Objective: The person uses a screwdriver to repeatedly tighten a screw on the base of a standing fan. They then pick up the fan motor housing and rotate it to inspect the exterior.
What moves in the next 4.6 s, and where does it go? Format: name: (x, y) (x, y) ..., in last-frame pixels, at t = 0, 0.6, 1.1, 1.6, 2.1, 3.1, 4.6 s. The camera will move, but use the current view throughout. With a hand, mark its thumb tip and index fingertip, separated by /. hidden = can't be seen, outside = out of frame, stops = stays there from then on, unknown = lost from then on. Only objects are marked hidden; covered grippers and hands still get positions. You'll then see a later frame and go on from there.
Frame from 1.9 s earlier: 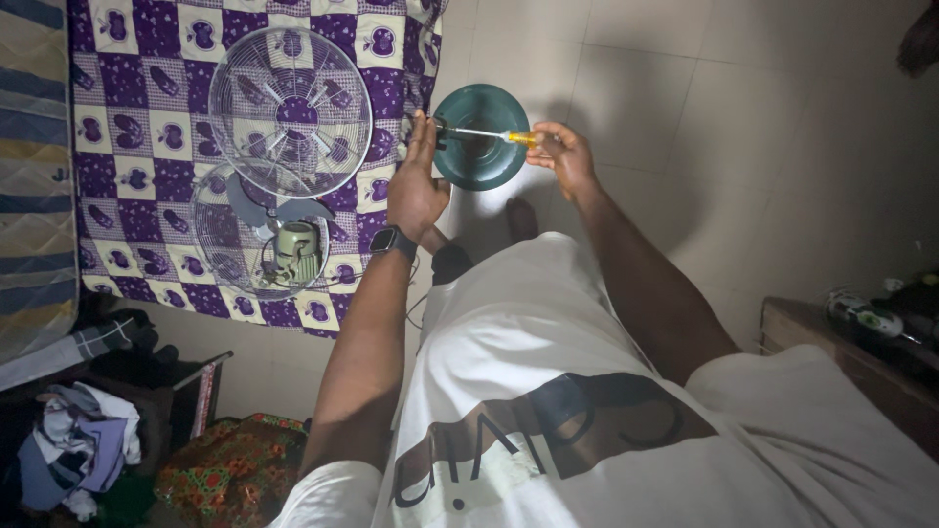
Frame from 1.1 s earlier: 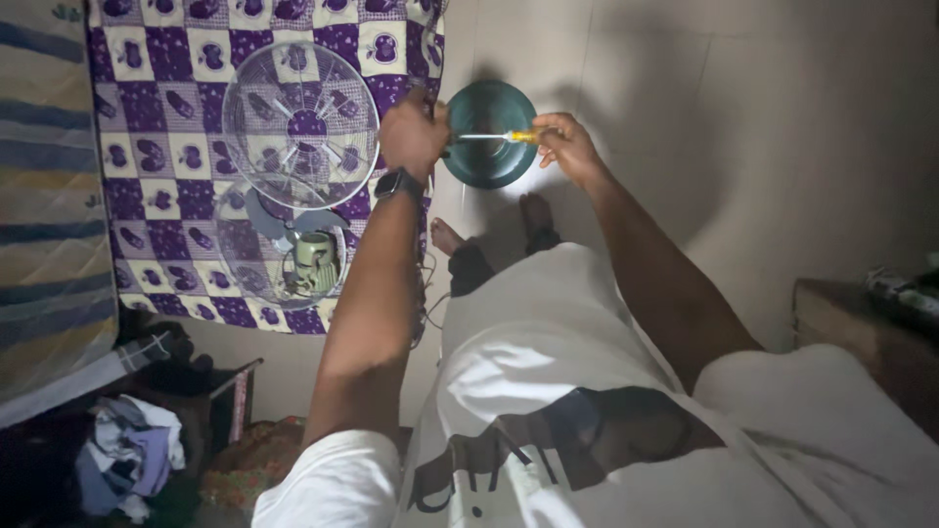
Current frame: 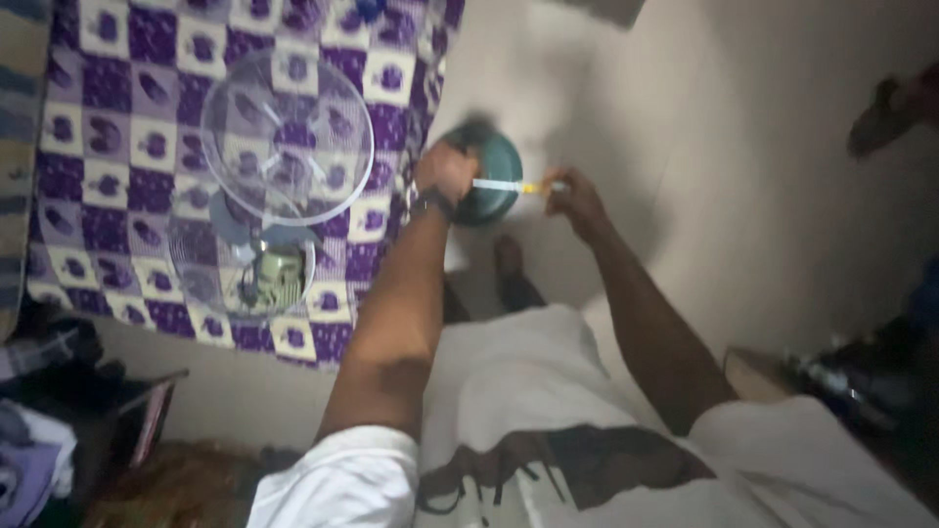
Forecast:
fan stand with round green base: (475, 175) (478, 176) (476, 175) (478, 173) (481, 168) (487, 166) (488, 160)
right hand: (550, 193)/(549, 181) (545, 187)/(543, 191) (543, 198)/(544, 197) (541, 194)/(543, 190) (539, 199)/(541, 190) (525, 202)/(528, 210) (518, 210)/(520, 199)

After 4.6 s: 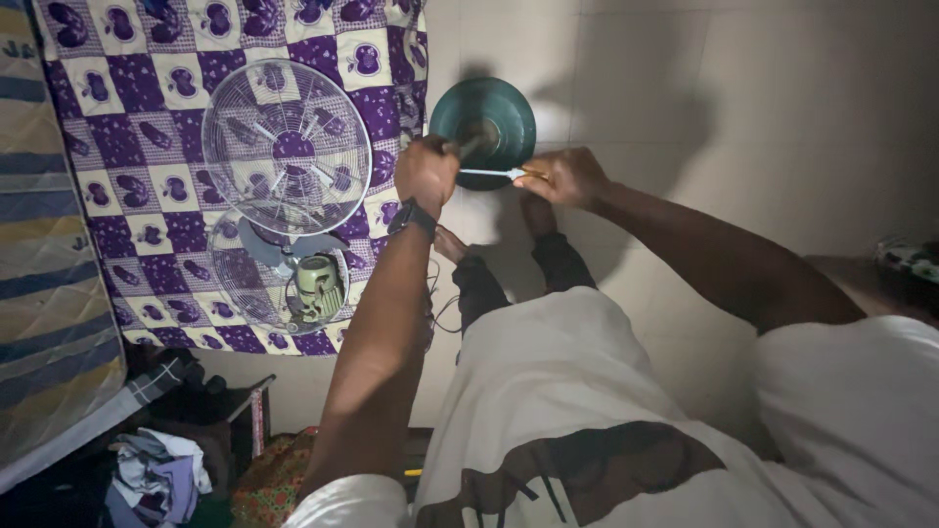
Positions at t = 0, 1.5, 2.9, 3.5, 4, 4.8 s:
yellow-handled screwdriver: (515, 175) (536, 169) (470, 92) (451, 105) (432, 79) (388, 95)
fan stand with round green base: (474, 139) (480, 150) (464, 153) (479, 164) (480, 151) (428, 131)
left hand: (449, 142)/(446, 143) (448, 142)/(442, 140) (462, 133)/(459, 122) (433, 166)/(421, 163) (433, 167)/(422, 170) (436, 192)/(429, 195)
right hand: (519, 185)/(520, 171) (541, 174)/(539, 175) (504, 99)/(478, 88) (463, 80)/(446, 74) (438, 55)/(419, 53) (362, 74)/(363, 77)

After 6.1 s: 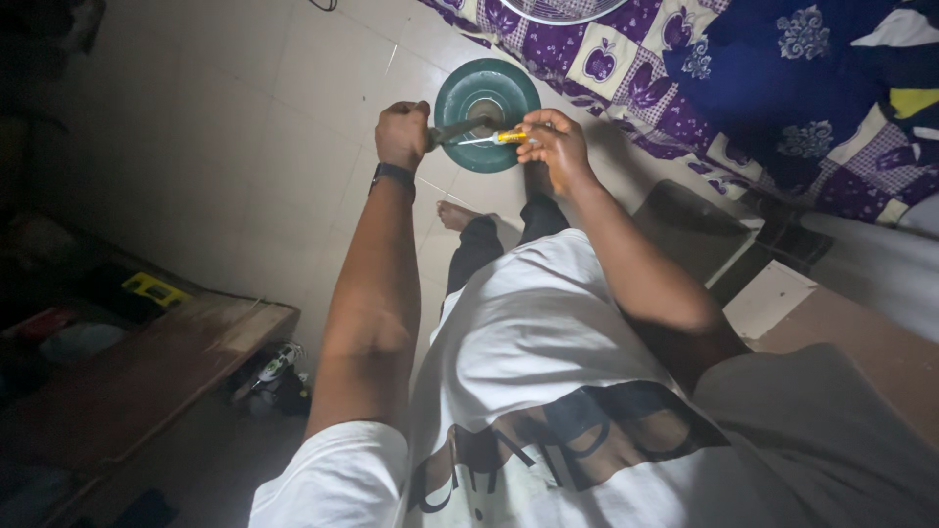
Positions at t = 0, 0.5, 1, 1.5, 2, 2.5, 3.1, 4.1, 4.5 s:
yellow-handled screwdriver: (502, 136) (503, 135) (500, 133) (497, 153) (480, 177) (493, 169) (482, 183) stops
fan stand with round green base: (478, 120) (477, 117) (477, 115) (478, 120) (475, 145) (460, 148) (442, 160) stops
left hand: (422, 105)/(421, 111) (423, 103)/(420, 110) (423, 104)/(421, 111) (420, 102)/(418, 113) (424, 100)/(419, 106) (440, 105)/(440, 111) (382, 132)/(377, 113) (414, 123)/(426, 125) (414, 124)/(428, 124)
right hand: (526, 126)/(527, 119) (529, 124)/(529, 117) (526, 125)/(526, 116) (520, 155)/(521, 147) (491, 176)/(496, 165) (517, 179)/(519, 171) (501, 205)/(505, 197) (509, 191)/(511, 185) (510, 196)/(512, 188)

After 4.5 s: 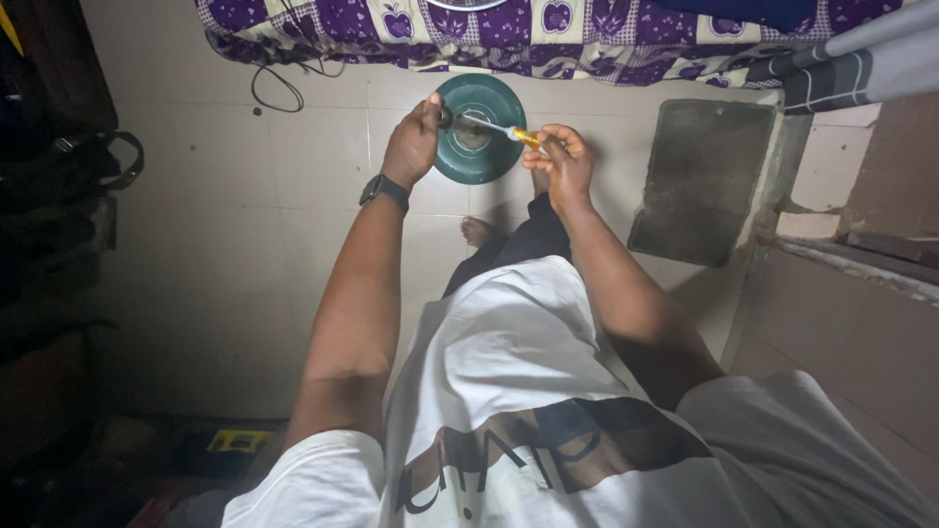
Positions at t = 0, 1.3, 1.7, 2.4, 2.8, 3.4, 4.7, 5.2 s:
yellow-handled screwdriver: (515, 133) (516, 131) (521, 109) (517, 93) (515, 96) (514, 111) stops
fan stand with round green base: (469, 129) (471, 126) (472, 124) (478, 99) (482, 85) (485, 73) stops
left hand: (431, 96)/(440, 105) (431, 97)/(440, 108) (433, 99)/(443, 118) (449, 82)/(449, 110) stops
right hand: (545, 137)/(543, 131) (546, 131)/(544, 126) (550, 98)/(545, 97) (539, 84)/(534, 72) (535, 83)/(531, 79) (539, 96)/(539, 92) (535, 110)/(535, 116) (538, 105)/(540, 100)

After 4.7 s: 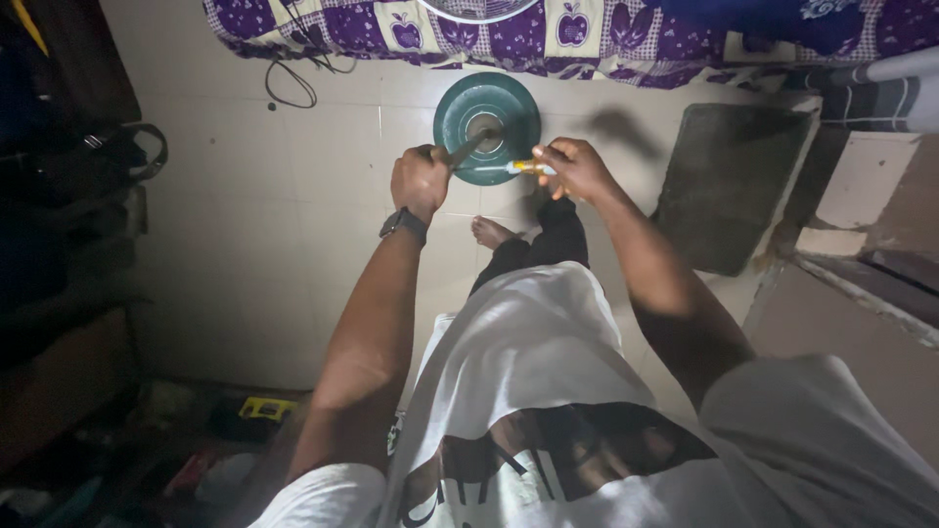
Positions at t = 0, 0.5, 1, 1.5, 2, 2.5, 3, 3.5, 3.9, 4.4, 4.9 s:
yellow-handled screwdriver: (515, 167) (516, 164) (518, 164) (515, 168) (516, 156) (516, 151) (521, 146) (516, 149) (517, 147) (516, 147) (518, 155)
right hand: (537, 157)/(537, 160) (539, 154)/(542, 145) (535, 165)/(537, 149) (535, 157)/(537, 163) (531, 156)/(535, 143) (535, 147)/(534, 136) (534, 135)/(536, 133) (540, 146)/(535, 134) (536, 147)/(535, 134) (536, 137)/(538, 137) (535, 144)/(538, 144)

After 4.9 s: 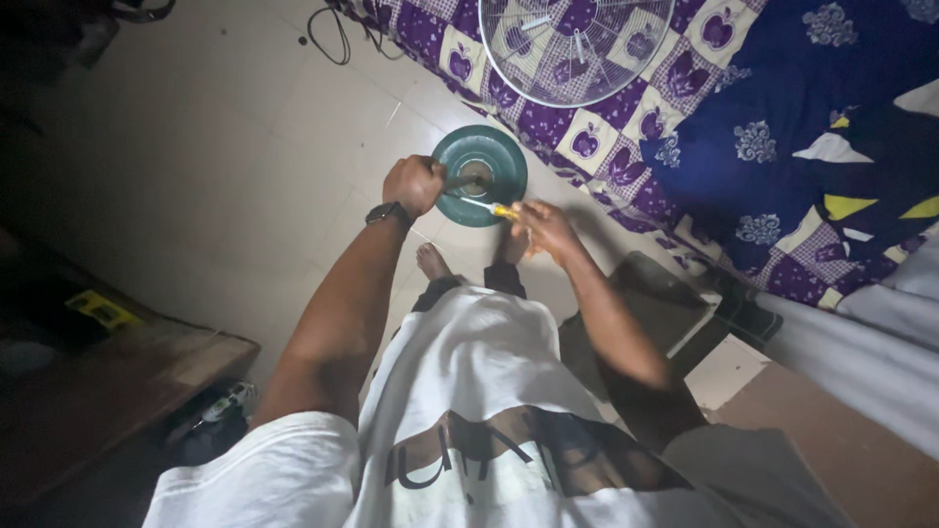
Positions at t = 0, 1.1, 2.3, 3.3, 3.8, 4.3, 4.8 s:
yellow-handled screwdriver: (499, 210) (494, 244) (248, 188) (274, 96) (214, 138) (246, 60) outside
fan stand with round green base: (472, 177) (462, 194) (473, 178) stops
left hand: (438, 164)/(440, 172) (414, 210)/(418, 195) (151, 267)/(166, 257) (90, 39)/(113, 46) outside outside outside
right hand: (516, 209)/(518, 211) (498, 259)/(488, 257) (224, 200)/(242, 209) (253, 82)/(256, 100) (197, 108)/(202, 124) (228, 32)/(229, 51) (360, 1)/outside

